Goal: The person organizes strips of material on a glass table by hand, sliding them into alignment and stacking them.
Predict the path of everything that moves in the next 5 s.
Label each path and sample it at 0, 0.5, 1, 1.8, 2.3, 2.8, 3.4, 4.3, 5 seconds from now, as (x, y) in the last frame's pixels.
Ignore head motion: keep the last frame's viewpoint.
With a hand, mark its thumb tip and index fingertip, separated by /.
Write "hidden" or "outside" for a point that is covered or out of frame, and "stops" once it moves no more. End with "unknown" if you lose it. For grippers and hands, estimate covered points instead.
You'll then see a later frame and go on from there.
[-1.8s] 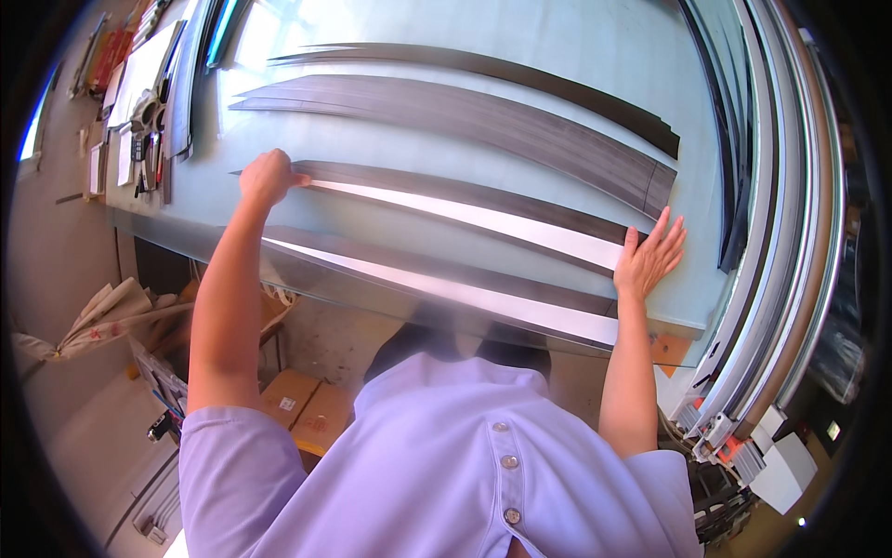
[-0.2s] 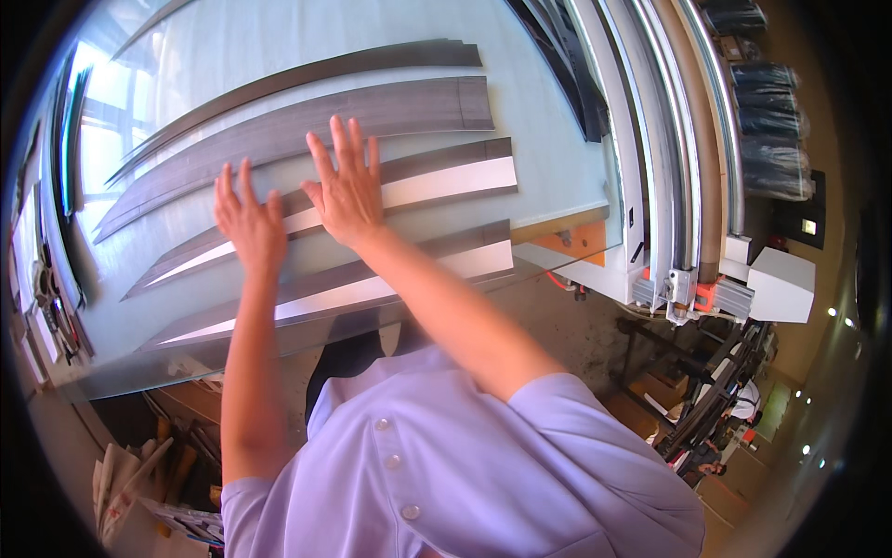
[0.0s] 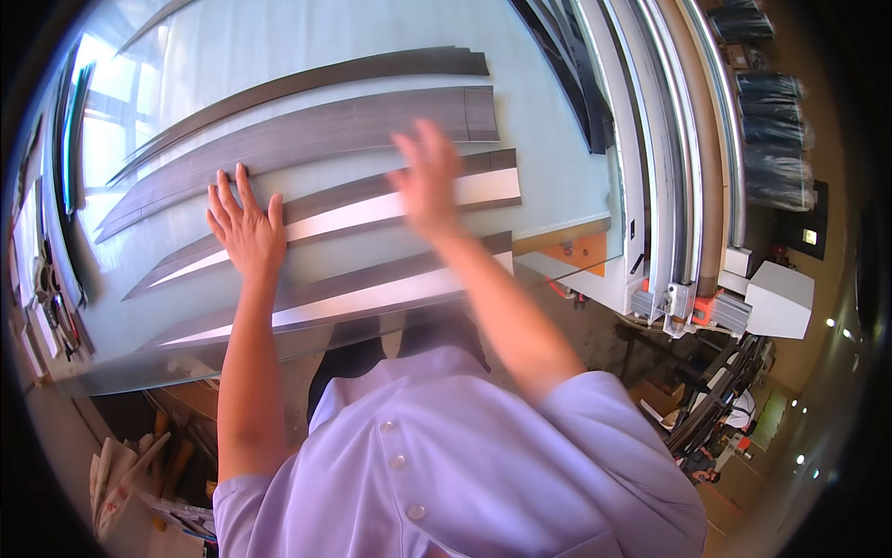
narrow white tapered strip: (341, 218) (356, 210) (361, 209) (408, 198) (397, 196) (393, 198) (355, 205) (346, 213) (343, 215)
right hand: (393, 170)/(402, 135) (505, 199)/(514, 168) (508, 200)/(514, 172) (520, 174)/(515, 159) (506, 187)/(503, 168) (506, 187)/(504, 168) (510, 188)/(509, 168) (517, 189)/(515, 168) (517, 191)/(516, 167)

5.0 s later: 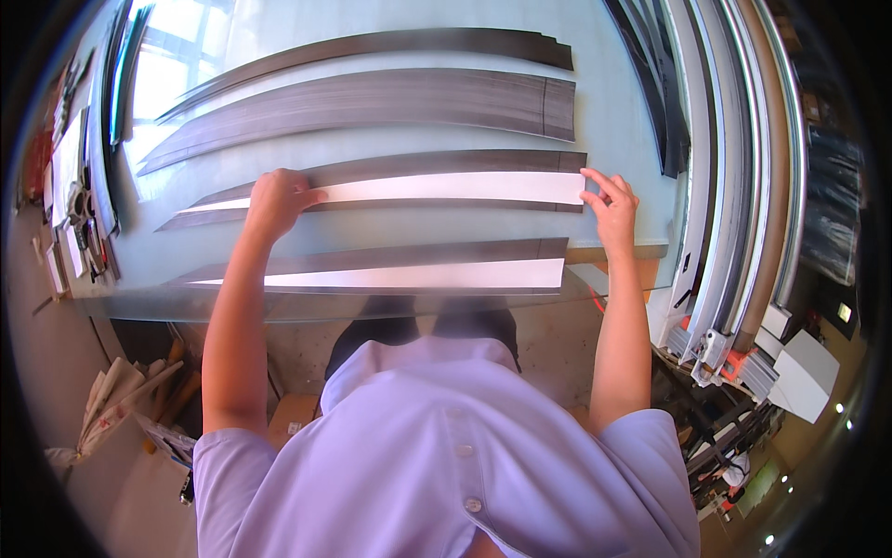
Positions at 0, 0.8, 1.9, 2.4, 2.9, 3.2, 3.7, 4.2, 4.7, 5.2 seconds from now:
narrow white tapered strip: (397, 187) (403, 189) (385, 192) (379, 195) (378, 192) (375, 181) (383, 193) (383, 193) (391, 171) (395, 259)
wide gray tapered strip: (396, 166) (396, 166) (396, 166) (396, 166) (396, 166) (396, 166) (396, 166) (396, 166) (389, 154) (396, 241)
left hand: (319, 192)/(301, 204) (321, 197)/(305, 202) (269, 203)/(247, 214) (222, 214)/(206, 225) (194, 220)/(179, 222) (180, 190)/(179, 195) (207, 176)/(172, 161) (188, 180)/(162, 171) (316, 208)/(306, 161) (315, 295)/(301, 249)
right hand: (580, 197)/(584, 173) (582, 198)/(585, 173) (502, 138)/(537, 102) (508, 137)/(543, 102) (513, 137)/(548, 103) (493, 128)/(512, 92) (550, 141)/(587, 115) (569, 145)/(607, 127) (486, 203)/(480, 156) (464, 293)/(466, 256)

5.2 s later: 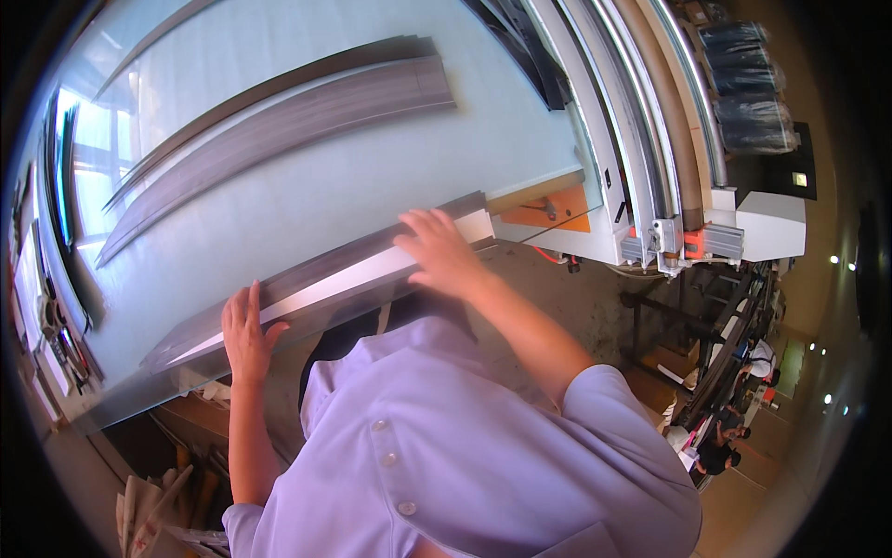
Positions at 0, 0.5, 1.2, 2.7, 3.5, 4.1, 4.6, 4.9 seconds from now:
narrow white tapered strip: (346, 279) (345, 275) (345, 300) stops
wide gray tapered strip: (340, 261) (340, 257) (339, 284) stops
wide gray tapered strip: (269, 135) (269, 135) (268, 144) (312, 227) (300, 212) stops
narrow tapered strip, white and dark: hidden hidden (261, 90) (268, 94) (348, 228) (357, 190) (355, 192) (348, 194)
left hand: (282, 326)/(257, 284) (279, 322)/(266, 267) (263, 219)/(243, 177) (261, 256)/(267, 229) (364, 219)/(354, 221) (383, 176)/(366, 183) (384, 176)/(366, 183) (352, 190)/(331, 195)
right hand: (412, 275)/(400, 240) (481, 237)/(498, 213) (429, 114)/(434, 103) (426, 46)/(425, 47) (459, 175)/(458, 168) (458, 156)/(455, 139) stops

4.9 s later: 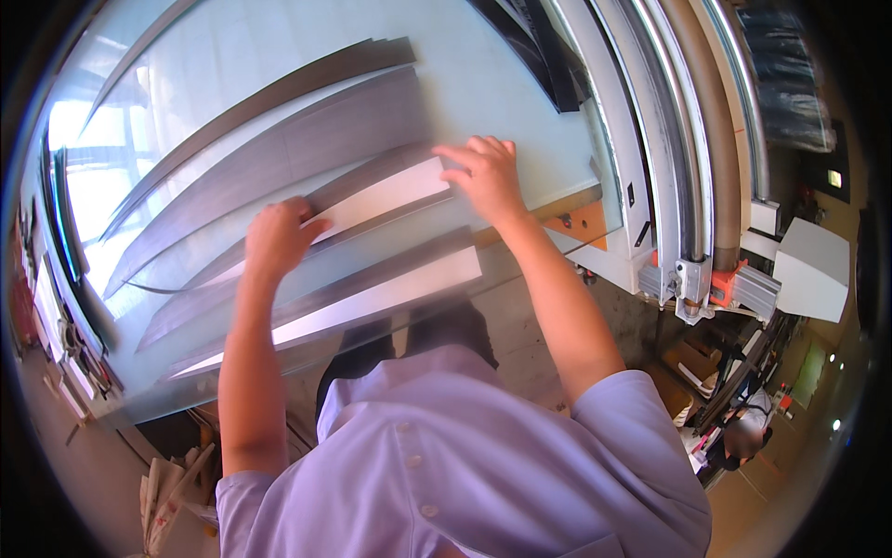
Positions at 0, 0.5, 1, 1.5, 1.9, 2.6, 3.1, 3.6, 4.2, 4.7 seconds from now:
narrow tapered strip, white and dark: (323, 220) (290, 245) (278, 252) (279, 251) (271, 257) (262, 265) (255, 265) (253, 273) (258, 261) (284, 247)
left hand: (321, 224)/(301, 230) (216, 288)/(210, 305) (218, 287)/(214, 301) (218, 287)/(214, 302) (224, 284)/(218, 299) (195, 302)/(184, 317) (166, 320)/(151, 323) (165, 327)/(152, 329) (181, 302)/(162, 289) (246, 289)/(219, 256)
right hand: (442, 173)/(438, 151) (451, 174)/(446, 150) (458, 173)/(450, 149) (458, 172)/(450, 148) (435, 172)/(429, 144) (321, 180)/(332, 129) (323, 179)/(336, 125) (427, 145)/(452, 95) (407, 195)/(399, 144) (374, 236)/(339, 203)

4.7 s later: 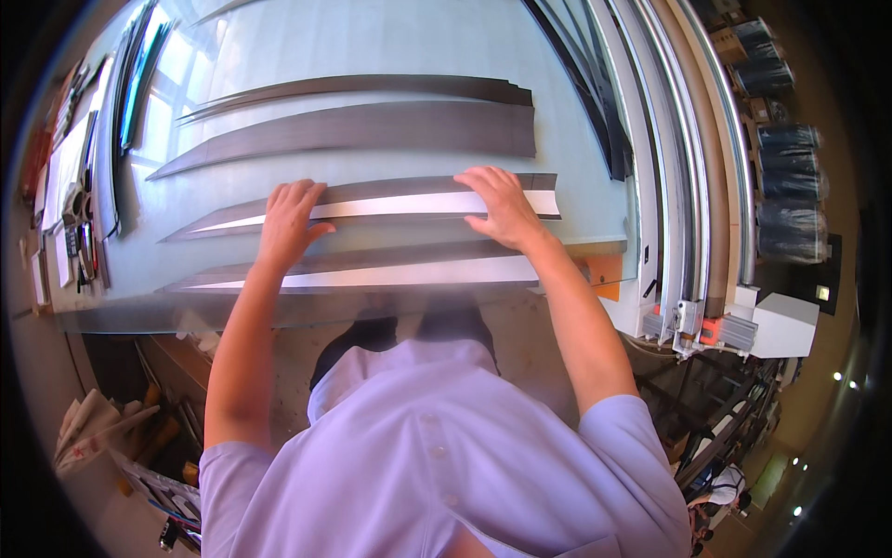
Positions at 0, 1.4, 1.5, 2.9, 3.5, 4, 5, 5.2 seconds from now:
wide gray tapered strip: (376, 188) (350, 269) (349, 270) (391, 251) (386, 256) (384, 272) stops
narrow tapered strip, white and dark: (379, 206) (343, 282) (342, 283) (394, 270) (389, 274) (386, 288) stops
wide gray tapered strip: (355, 127) (355, 127) (355, 127) (355, 127) (355, 127) (354, 136) (370, 203) (370, 204)
left hand: (326, 228)/(321, 185) (257, 229)/(225, 207) (247, 231)/(215, 210) (317, 298)/(317, 243) (311, 297)/(318, 244) (329, 169)/(326, 126) (330, 221)/(336, 194) (330, 222)/(336, 195)
right hand: (472, 219)/(460, 182) (481, 231)/(509, 200) (490, 231)/(519, 201) (534, 265)/(549, 248) (500, 282)/(494, 249) (513, 154)/(512, 136) (512, 106)/(512, 99) (514, 104)/(514, 103)

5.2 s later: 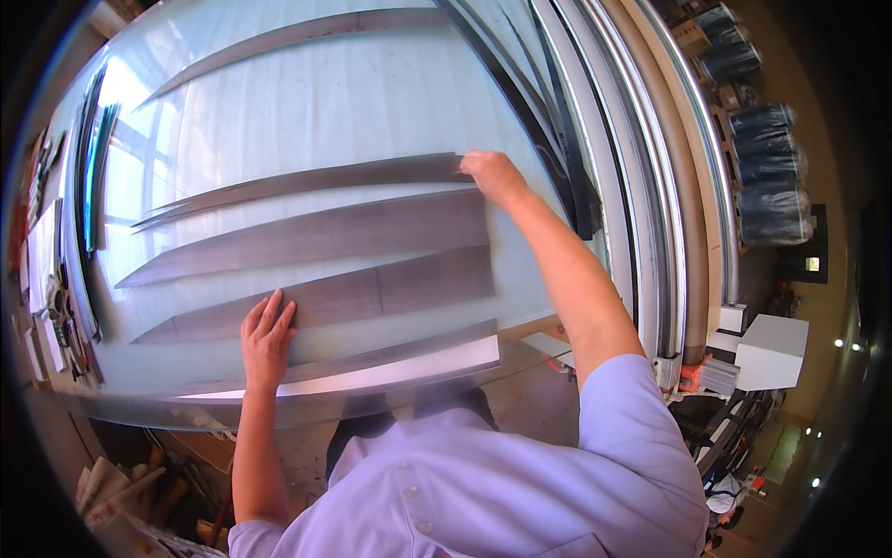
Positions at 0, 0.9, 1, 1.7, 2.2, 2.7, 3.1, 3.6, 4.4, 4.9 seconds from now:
narrow tapered strip, white and dark: (307, 180) (342, 338) (358, 323) (382, 287) (383, 288) (353, 295) (334, 302) (331, 303) (321, 307) (331, 311)
left hand: (290, 330)/(291, 305) (378, 341)/(381, 321) (386, 314)/(387, 310) (422, 286)/(406, 283) (421, 286)/(404, 284) (349, 302)/(327, 300) (273, 315)/(260, 327) (277, 315)/(263, 327) (284, 316)/(269, 324) (318, 311)/(296, 321)
right hand: (466, 172)/(466, 169) (467, 315)/(467, 311) (473, 302)/(473, 301) (484, 273)/(478, 253) (483, 274)/(478, 252) (484, 273)/(480, 250) (488, 274)/(484, 250) (491, 273)/(488, 250) (476, 267)/(475, 249) (470, 238)/(493, 206)

